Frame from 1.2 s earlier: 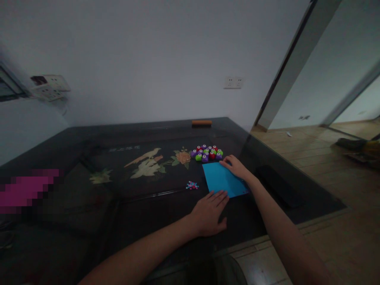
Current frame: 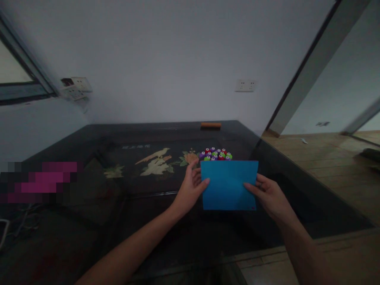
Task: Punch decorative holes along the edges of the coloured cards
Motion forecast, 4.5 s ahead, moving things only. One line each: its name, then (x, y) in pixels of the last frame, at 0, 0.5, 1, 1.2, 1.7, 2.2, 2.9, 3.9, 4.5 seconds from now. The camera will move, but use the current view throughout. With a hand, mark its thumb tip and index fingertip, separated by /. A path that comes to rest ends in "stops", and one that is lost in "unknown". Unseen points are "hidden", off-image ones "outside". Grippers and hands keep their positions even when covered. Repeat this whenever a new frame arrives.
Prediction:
blue card: (229, 184) (201, 209) (200, 213) (201, 215) (199, 209) (158, 191) (169, 199) (165, 195) (165, 195)
left hand: (208, 179)/(199, 162) (181, 205)/(178, 198) (180, 211)/(175, 200) (179, 210)/(175, 198) (181, 214)/(180, 206) (144, 193)/(143, 190) (152, 198)/(151, 184) (205, 168)/(210, 162) (218, 155)/(217, 149)
right hand: (245, 183)/(240, 175) (215, 209)/(212, 200) (213, 216)/(214, 202) (214, 216)/(214, 202) (216, 219)/(214, 208) (206, 207)/(211, 186) (216, 216)/(217, 197) (226, 153)/(224, 149) (219, 152)/(218, 148)

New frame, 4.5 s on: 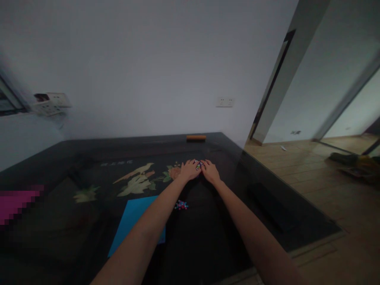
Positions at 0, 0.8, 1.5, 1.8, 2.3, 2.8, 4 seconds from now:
bunch of colourful craft punches: (199, 165) (157, 172) (144, 178) stops
left hand: (201, 169)/(200, 163) (158, 173)/(159, 167) (138, 171)/(142, 166) (162, 243)/(167, 239) (149, 247)/(156, 240) (149, 241)/(156, 234) (163, 284)/outside
right hand: (202, 166)/(201, 162) (158, 171)/(161, 165) (175, 163)/(170, 164) (173, 205)/(176, 213) (166, 240)/(168, 243) (161, 255)/(167, 255) (176, 273)/(179, 269)

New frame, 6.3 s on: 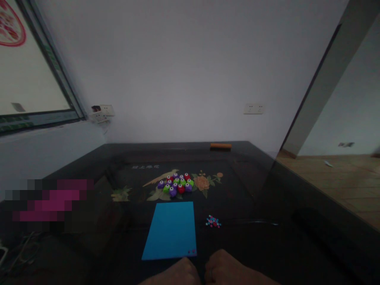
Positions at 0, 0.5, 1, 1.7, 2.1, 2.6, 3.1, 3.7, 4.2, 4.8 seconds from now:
blue card: (172, 230) (172, 230) (172, 230) (172, 230) (172, 230) (172, 230) (172, 230) (173, 223) (173, 225) (178, 200)
right hand: outside outside outside/(212, 283) (201, 214)/(207, 220) (185, 218)/(189, 201) (186, 218)/(189, 202) (186, 218)/(189, 199) (187, 219)/(190, 203) (187, 218)/(190, 203) (192, 199)/(192, 201)

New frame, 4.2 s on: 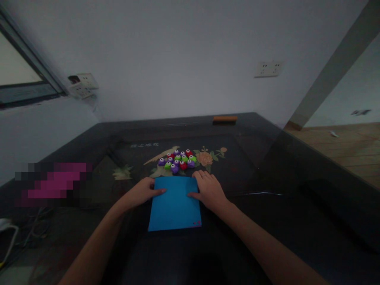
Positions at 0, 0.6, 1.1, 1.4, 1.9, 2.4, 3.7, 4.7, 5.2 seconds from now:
blue card: (175, 203) (179, 179) (180, 174) (179, 176) (165, 160) (153, 155) (170, 161) (175, 167) (173, 166)
left hand: (167, 191)/(159, 196) (166, 175)/(167, 176) (174, 189)/(175, 181) (173, 191)/(173, 176) (165, 175)/(163, 168) (161, 171)/(161, 172) (177, 181)/(175, 172) (184, 189)/(182, 184) (184, 190)/(179, 180)
right hand: (191, 193)/(193, 180) (194, 177)/(195, 178) (198, 171)/(198, 173) (198, 173)/(197, 173) (204, 164)/(200, 173) (198, 170)/(197, 171) (196, 168)/(193, 164) (220, 177)/(215, 168) (217, 180)/(215, 176)

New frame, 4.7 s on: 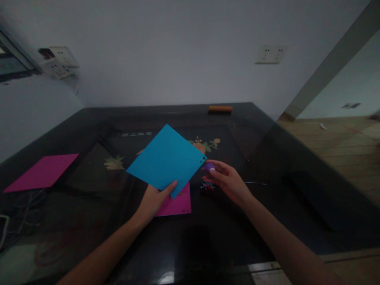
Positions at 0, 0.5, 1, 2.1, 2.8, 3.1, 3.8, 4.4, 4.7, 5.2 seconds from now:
blue card: (167, 160) (165, 158) (167, 160) (167, 162) (167, 170) (170, 169) (169, 171) stops
purple craft punch: (210, 168) (207, 172) (207, 173) (208, 174) stops
left hand: (175, 181)/(174, 176) (175, 181)/(171, 172) (177, 183)/(173, 172) (179, 186)/(173, 174) (178, 192)/(174, 185) (179, 193)/(177, 189) (178, 193)/(176, 184) (177, 196)/(176, 194) stops
right hand: (210, 171)/(206, 161) (207, 173)/(205, 169) (207, 175)/(205, 168) (205, 179)/(206, 169) (206, 180)/(207, 171) (207, 179)/(205, 171) stops

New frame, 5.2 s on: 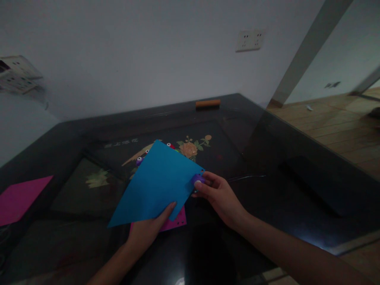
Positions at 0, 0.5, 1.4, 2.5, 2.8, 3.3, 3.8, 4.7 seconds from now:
left hand: (166, 211)/(169, 206) (162, 213)/(168, 207) (161, 214)/(168, 205) (163, 215)/(169, 207) (161, 217)/(171, 208) (163, 216)/(169, 207) (166, 213)/(170, 207) (172, 202)/(168, 192)

